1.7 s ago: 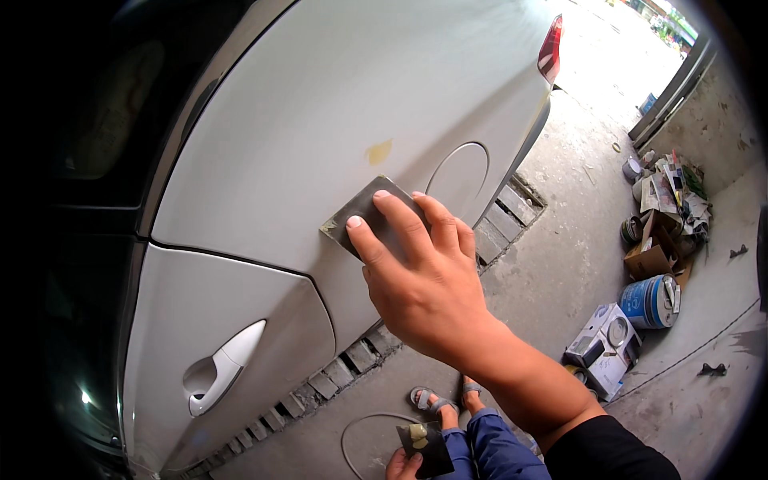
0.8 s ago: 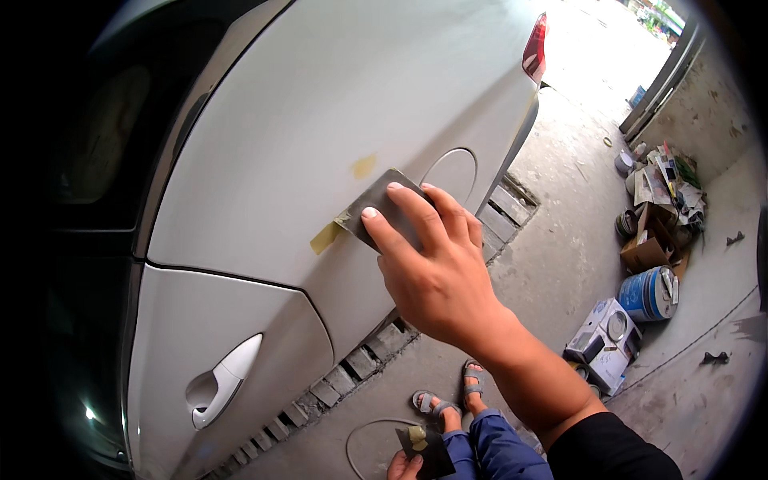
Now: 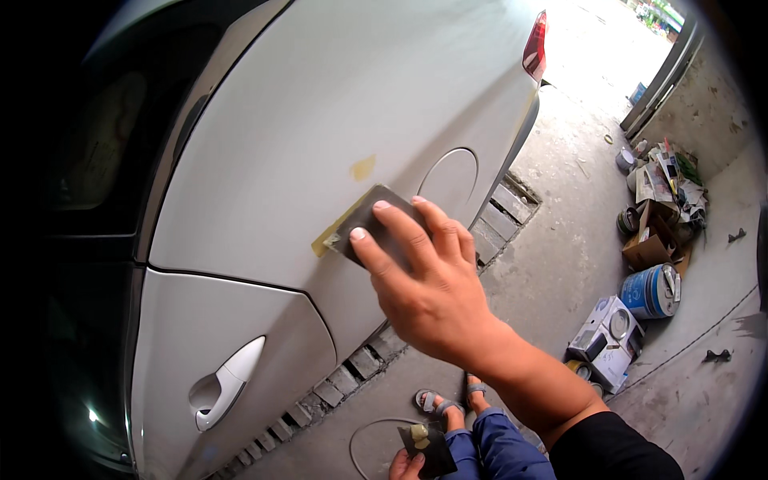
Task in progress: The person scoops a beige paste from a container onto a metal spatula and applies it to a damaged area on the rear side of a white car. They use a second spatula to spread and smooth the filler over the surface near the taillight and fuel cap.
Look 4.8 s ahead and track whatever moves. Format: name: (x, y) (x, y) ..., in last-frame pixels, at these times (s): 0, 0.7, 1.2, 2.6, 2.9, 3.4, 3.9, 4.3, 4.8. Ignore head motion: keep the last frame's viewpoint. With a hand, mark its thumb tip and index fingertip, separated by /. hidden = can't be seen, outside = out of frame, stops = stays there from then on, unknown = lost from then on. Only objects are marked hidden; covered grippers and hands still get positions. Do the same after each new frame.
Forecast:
small metal spreader: (376, 233) (365, 247) (375, 250) (385, 231) (388, 240) (395, 233) (421, 256) (411, 369) (362, 232)
wide metal spatula with beige filler: (427, 449) (427, 450) (427, 452) (429, 453) (430, 453) (430, 453) (406, 434) (327, 401) (344, 417)
right hand: (394, 272)/(368, 236) (380, 286)/(353, 248) (383, 280)/(359, 255) (396, 270)/(373, 240) (398, 270)/(378, 244) (405, 262)/(386, 236) (422, 296)/(407, 265) (434, 390)/(407, 373) (379, 278)/(345, 236)

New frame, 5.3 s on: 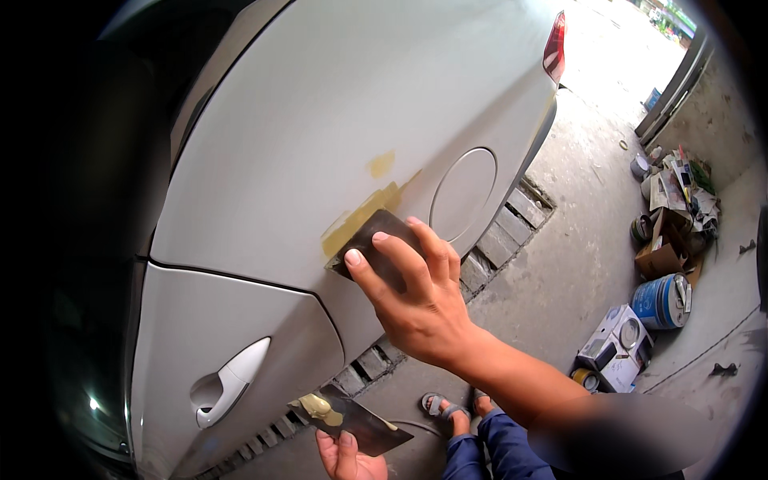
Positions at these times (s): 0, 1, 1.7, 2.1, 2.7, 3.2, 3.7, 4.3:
small metal spreader: (377, 252) (412, 350) (398, 236) (378, 239) (397, 221) (395, 249) (389, 250) hidden
wide metal spatula with beige filler: (350, 421) (317, 392) (335, 408) (337, 412) (339, 413) (345, 412) stops
left hand: (349, 435)/(333, 408) (315, 412)/(299, 383) (329, 423)/(318, 399) (334, 426)/(319, 400) (340, 426)/(323, 400) (344, 426)/(328, 399) stops
right hand: (386, 289)/(356, 258) (437, 385)/(411, 354) (400, 279)/(384, 234) (388, 283)/(365, 239) (401, 273)/(381, 225) (409, 290)/(382, 253) (395, 283)/(372, 254) unknown

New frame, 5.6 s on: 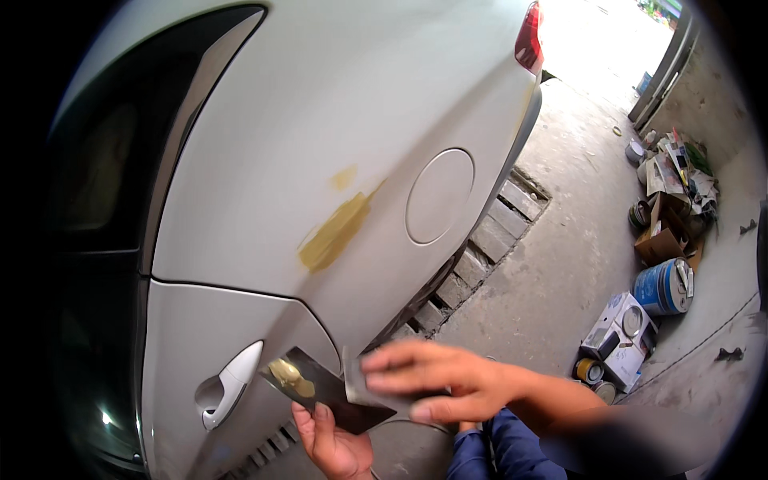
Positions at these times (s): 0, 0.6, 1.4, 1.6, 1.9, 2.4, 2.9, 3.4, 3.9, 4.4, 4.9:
small metal spreader: (382, 378) (389, 349) (367, 251) (375, 256) (363, 259) (384, 240) (368, 233) (361, 253) (382, 368) (358, 242) (395, 216)
wide metal spatula with beige filler: (325, 391) (294, 372) (317, 400) (318, 401) (320, 401) (324, 401) (327, 400) (327, 403) (300, 394) (316, 405) (322, 407)
left hand: (320, 407)/(306, 377) (301, 397)/(284, 369) (322, 420)/(301, 391) (323, 421)/(302, 392) (326, 420)/(305, 391) (328, 419)/(310, 392) (333, 419)/(312, 390) (331, 422)/(312, 395) (302, 414)/(282, 383) (318, 423)/(296, 394) (324, 426)/(302, 396)
right hand: (414, 403)/(377, 367) (412, 379)/(383, 365) (376, 284)/(349, 260) (384, 290)/(356, 265) (379, 292)/(349, 267) (396, 273)/(368, 248) (390, 278)/(358, 246) (379, 295)/(351, 261) (409, 402)/(375, 380) (369, 286)/(343, 240) (398, 266)/(377, 219)

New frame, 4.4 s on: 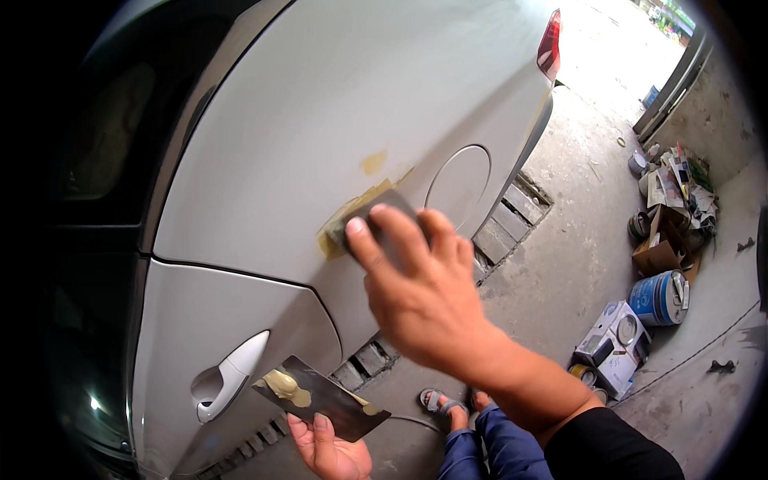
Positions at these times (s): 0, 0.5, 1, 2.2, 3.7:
small metal spreader: (379, 230) (419, 206) (421, 209) (409, 211) (390, 245)
wide metal spatula with beige filler: (320, 400) (326, 402) hidden (336, 401) (338, 405)
right hand: (386, 277)/(365, 227) (417, 258)/(402, 208) (418, 258)/(406, 211) (409, 255)/(403, 207) (401, 278)/(379, 247)

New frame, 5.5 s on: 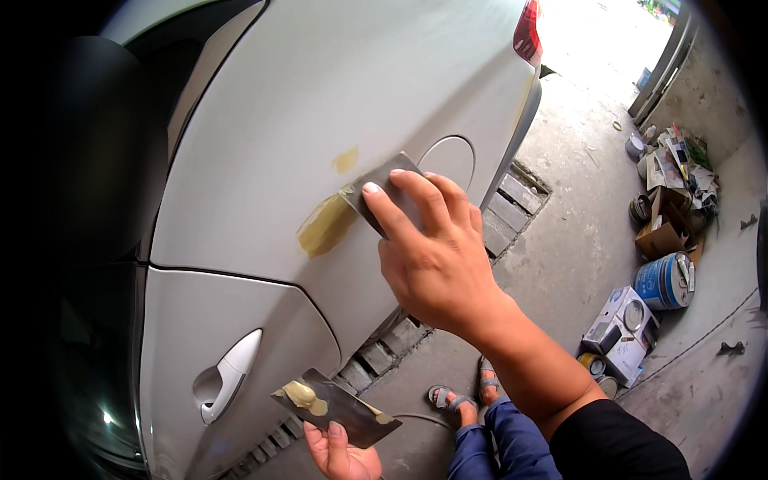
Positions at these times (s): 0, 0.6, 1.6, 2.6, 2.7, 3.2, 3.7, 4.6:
small metal spreader: (391, 198) (406, 209) (431, 366) (473, 323) (463, 326) (474, 212) (424, 160) (418, 158)
wide metal spatula with beige filler: (335, 409) (335, 406) (335, 384) (353, 354) (352, 350) (352, 359) (379, 369) hidden
left hand: (339, 426)/(318, 397) (340, 423)/(319, 393) (333, 401)/(316, 371) (365, 389)/(328, 346) (365, 386)/(332, 342) (360, 386)/(336, 351) (384, 389)/(364, 356) unknown
right hand: (395, 246)/(374, 200) (408, 254)/(395, 207) (455, 392)/(430, 370) (488, 366)/(472, 342) (480, 365)/(461, 346) (475, 260)/(462, 217) (440, 205)/(410, 170) (439, 204)/(408, 170)

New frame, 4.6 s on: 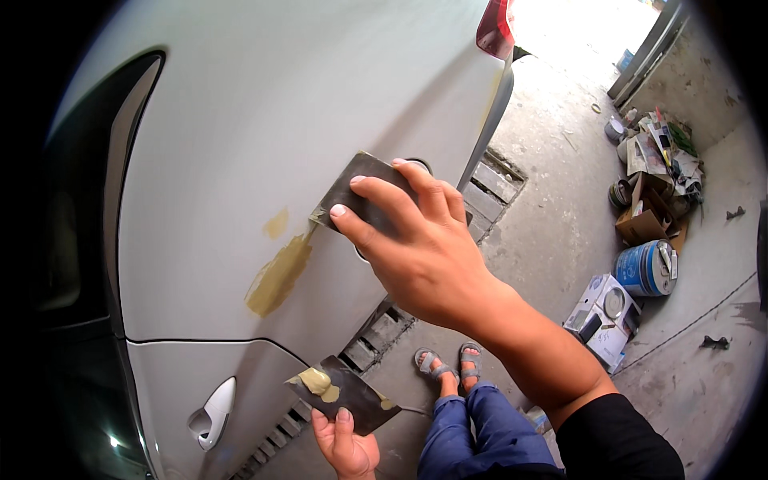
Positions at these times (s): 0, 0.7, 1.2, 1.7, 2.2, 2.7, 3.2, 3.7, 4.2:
small metal spreader: (362, 198) (392, 371) (409, 325) (487, 257) (521, 225) (515, 231) (524, 243) (513, 245) (506, 259)
wide metal spatula with beige filler: hidden (320, 381) (278, 351) (299, 322) (420, 331) (437, 331) (439, 333) (429, 343) (413, 350)
right hand: (389, 246)/(351, 216) (423, 415)/(385, 388) (430, 365)/(401, 349) (504, 308)/(486, 267) (538, 260)/(514, 229) (533, 263)/(511, 233) (533, 266)/(515, 240) (521, 271)/(502, 244) (519, 287)/(494, 257)

